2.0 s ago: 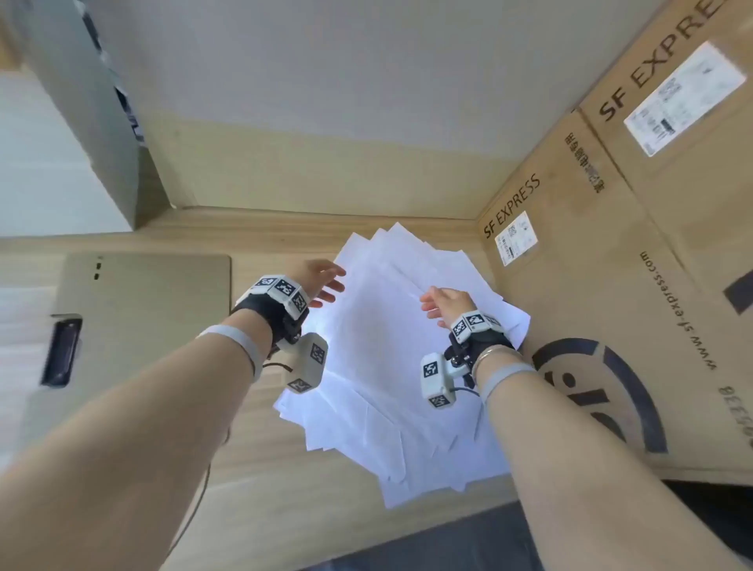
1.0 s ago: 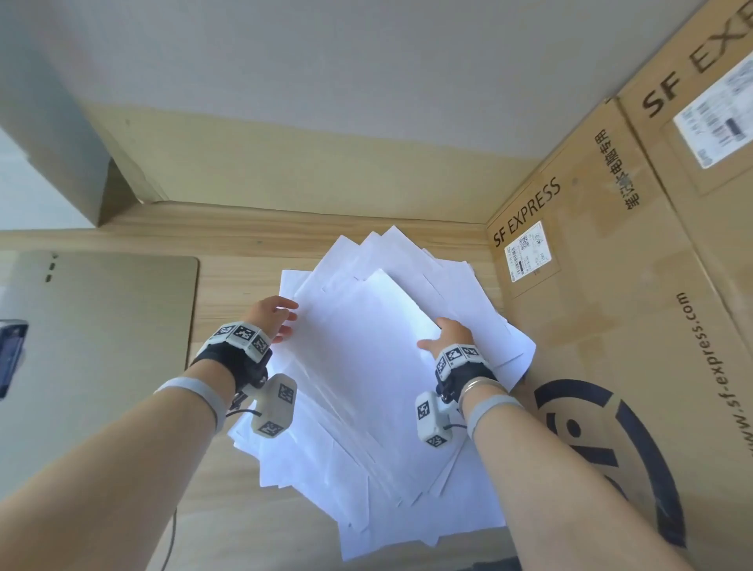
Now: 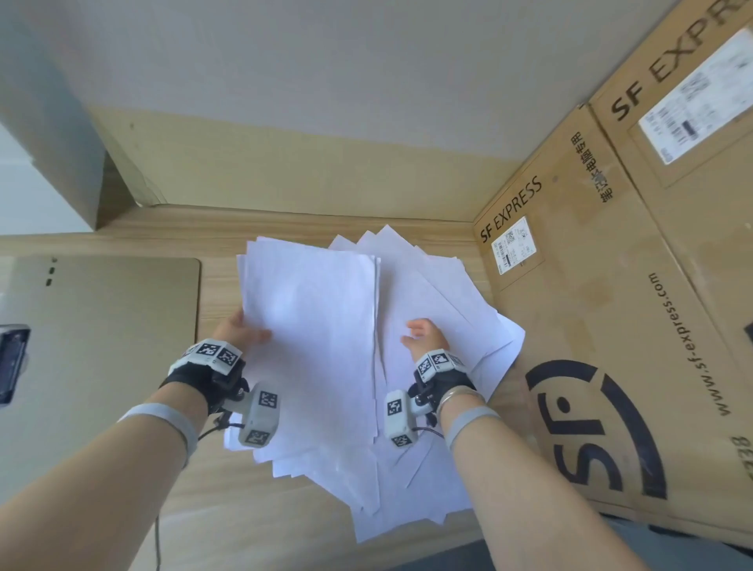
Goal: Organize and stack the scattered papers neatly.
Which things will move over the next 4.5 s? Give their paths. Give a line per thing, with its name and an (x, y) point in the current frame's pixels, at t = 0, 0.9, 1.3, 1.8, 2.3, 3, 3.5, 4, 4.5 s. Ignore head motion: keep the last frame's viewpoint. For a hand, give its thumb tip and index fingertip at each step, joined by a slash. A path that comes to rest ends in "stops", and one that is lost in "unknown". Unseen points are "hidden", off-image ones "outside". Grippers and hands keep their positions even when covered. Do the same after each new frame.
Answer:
stack of white paper: (312, 344) (296, 361) (287, 359) (278, 361) (281, 358) (285, 356) (280, 356) (286, 353) (284, 351)
white paper sheet: (412, 336) (413, 337) (423, 298) (428, 277) (319, 344) hidden hidden hidden hidden
white paper sheet: hidden hidden (401, 413) (401, 413) (393, 391) (381, 362) (396, 317) hidden hidden
few white paper sheets: hidden hidden hidden hidden hidden hidden hidden (420, 331) (403, 347)
left hand: (269, 339)/(263, 315) (246, 348)/(239, 328) (235, 347)/(230, 326) (217, 349)/(216, 323) (237, 326)/(226, 320) (228, 344)/(221, 322) (217, 344)/(221, 320) (230, 344)/(224, 325) (224, 345)/(222, 328)
right hand: (402, 339)/(406, 326) (427, 355)/(445, 357) (467, 298)/(468, 298) (486, 285)/(481, 281) (368, 317)/(361, 311) (401, 333)/(410, 327) (446, 298)/(441, 305) (372, 317)/(374, 301) (401, 319)/(400, 294)

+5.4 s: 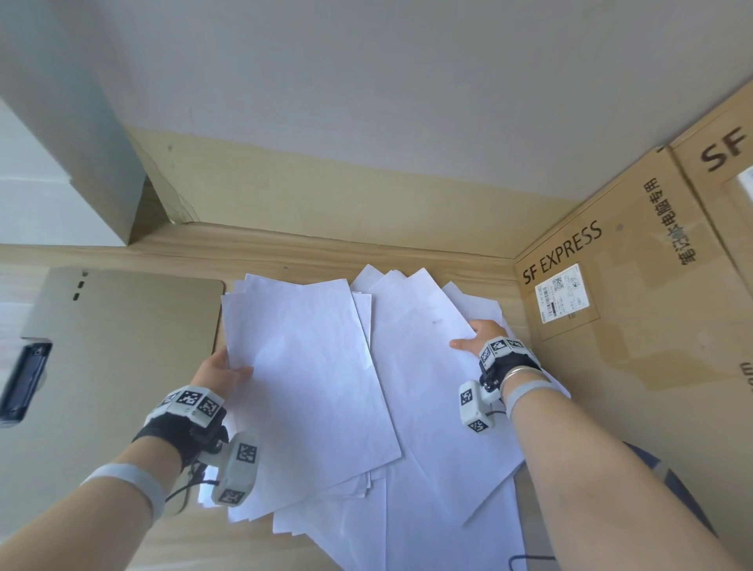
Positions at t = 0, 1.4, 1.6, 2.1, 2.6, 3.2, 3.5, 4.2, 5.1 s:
stack of white paper: (306, 389) (328, 313) (328, 234) (318, 303) (323, 296) (295, 362) (303, 363) (302, 367) (295, 374)
few white paper sheets: hidden hidden hidden (431, 446) (431, 446) (431, 446) (444, 444) (460, 464) (411, 537)
left hand: (247, 375)/(249, 352) (274, 311)/(269, 281) (266, 259)/(257, 235) (267, 290)/(253, 255) (271, 331)/(264, 303) (249, 363)/(239, 367) (258, 366)/(248, 368) (261, 371)/(248, 376) (251, 375)/(238, 379)
right hand: (451, 342)/(465, 330) (389, 305)/(395, 291) (401, 259)/(411, 242) (362, 308)/(377, 295) (340, 329)/(363, 326) (462, 384)/(485, 376) (458, 391)/(507, 375) (510, 372)/(509, 369) (469, 440)/(496, 427)

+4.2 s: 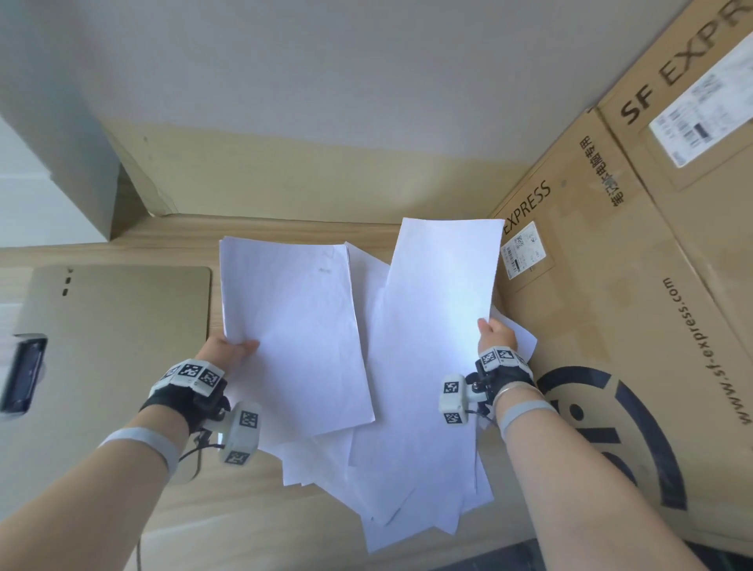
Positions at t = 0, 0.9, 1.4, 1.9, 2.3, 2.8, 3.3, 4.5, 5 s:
stack of white paper: (294, 338) (288, 345) (288, 351) (278, 359) (299, 354) (291, 351) (292, 355) (292, 360) (277, 361)
few white paper sheets: (433, 336) (402, 395) (403, 340) (294, 350) hidden hidden hidden hidden hidden
few white paper sheets: hidden hidden hidden hidden (394, 390) (390, 395) (389, 395) (413, 352) (405, 272)
left hand: (257, 343)/(244, 352) (247, 348)/(235, 355) (252, 352)/(237, 356) (252, 318)/(241, 351) (251, 355)/(244, 352) (241, 353)/(235, 346) (243, 357)/(239, 350) (241, 359)/(240, 352) (239, 363)/(232, 356)
right hand: (484, 322)/(483, 321) (453, 386)/(476, 373) (467, 330)/(461, 335) (365, 336)/(367, 328) (366, 349)/(387, 323) (375, 376)/(405, 345) (376, 374)/(403, 351) (470, 331)/(468, 330) (467, 248)/(461, 246)

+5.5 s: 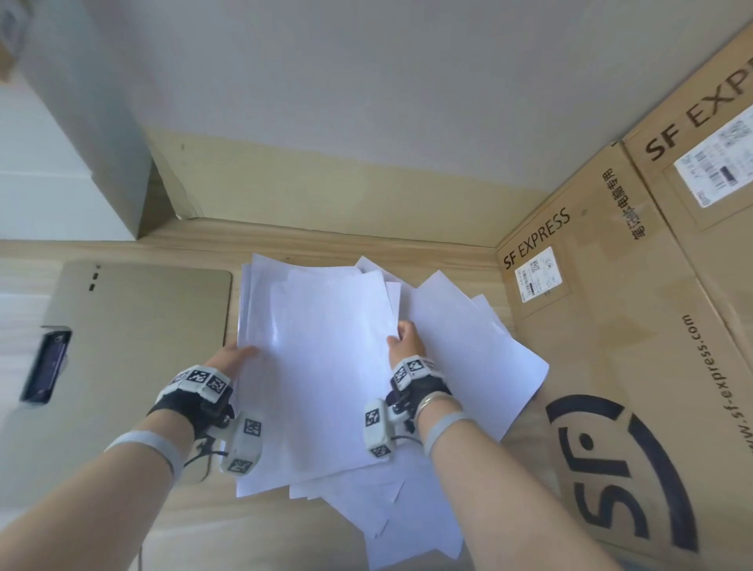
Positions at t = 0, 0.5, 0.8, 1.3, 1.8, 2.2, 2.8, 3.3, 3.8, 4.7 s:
stack of white paper: (315, 374) (305, 368) (307, 370) (307, 372) (319, 369) (319, 368) (321, 367) (326, 354) (356, 239) (336, 282)
few white paper sheets: (453, 353) (453, 353) (404, 350) (401, 338) (433, 364) (431, 361) (447, 319) (338, 350) hidden hidden
left hand: (261, 353)/(253, 354) (262, 361)/(254, 356) (266, 364)/(255, 362) (266, 364)/(256, 363) (280, 361)/(265, 361) (281, 361)/(266, 361) (282, 358)/(269, 352) (296, 348)/(277, 340) (302, 265)/(293, 240) (304, 297)/(288, 267)
right hand: (392, 338)/(393, 327) (418, 344)/(441, 326) (408, 339)/(441, 336) (395, 339)/(413, 338) (473, 335)/(477, 328) (464, 335)/(473, 321) (495, 302)/(490, 305) (373, 339)/(376, 318) (401, 257)/(414, 240) (363, 301)/(378, 285)

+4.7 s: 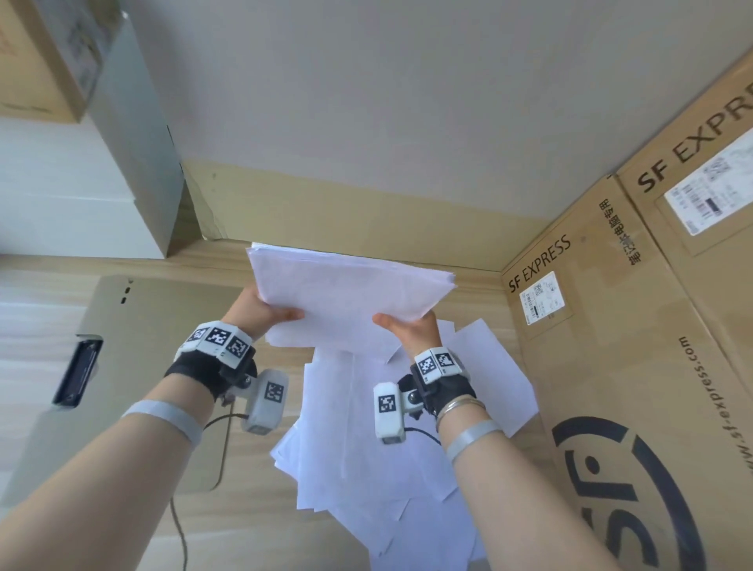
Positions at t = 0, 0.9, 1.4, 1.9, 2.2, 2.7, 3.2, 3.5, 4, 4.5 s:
stack of white paper: (348, 299) (311, 351) (305, 351) (305, 355) (304, 366) (296, 369) (294, 372) (293, 373) (288, 368) (276, 373)
few white paper sheets: (406, 406) (406, 406) (439, 385) (414, 371) (416, 385) (444, 365) (432, 369) (429, 370) (429, 388) (404, 393)
left hand: (319, 312)/(305, 284) (272, 360)/(266, 365) (271, 366)/(258, 366) (268, 369)/(257, 369) (262, 380)/(254, 380) (258, 384)/(244, 384) (254, 386)/(237, 390) (253, 388)/(236, 391) (247, 384)/(232, 385) (231, 393)/(218, 395)
right hand: (373, 318)/(387, 303) (436, 382)/(422, 349) (447, 360)/(440, 351) (439, 371)/(460, 371) (434, 383)/(454, 375) (483, 351)/(489, 349) (486, 357)/(481, 370) (473, 356)/(471, 356) (466, 355)/(463, 343) (405, 378)/(408, 356)

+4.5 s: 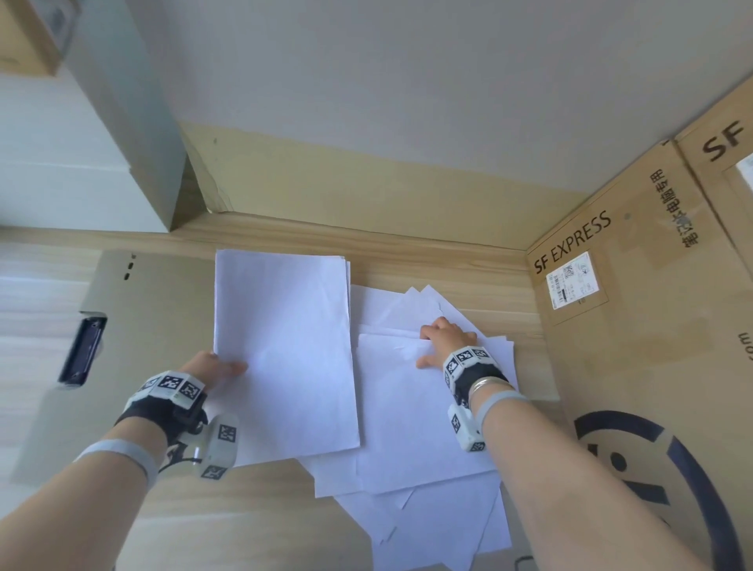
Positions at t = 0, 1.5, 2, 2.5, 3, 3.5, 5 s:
stack of white paper: (286, 353) (335, 348) (325, 352) (321, 361) (314, 360) (335, 346) (356, 291)
few white paper sheets: (421, 394) (347, 340) hidden hidden hidden hidden hidden
white paper sheet: hidden (453, 356) (443, 368) (443, 372) (417, 352) (349, 365) hidden
left hand: (240, 373)/(227, 374) (295, 325)/(291, 350) (280, 355)/(275, 347) (279, 362)/(273, 352) (271, 370)/(264, 359) (290, 358)/(285, 347) (315, 287)/(307, 263)
right hand: (419, 363)/(423, 340) (395, 344)/(399, 327) (449, 386)/(484, 372) (477, 367)/(472, 373) (466, 327)/(465, 331) (375, 324)/(401, 311) (450, 229)/(458, 213)

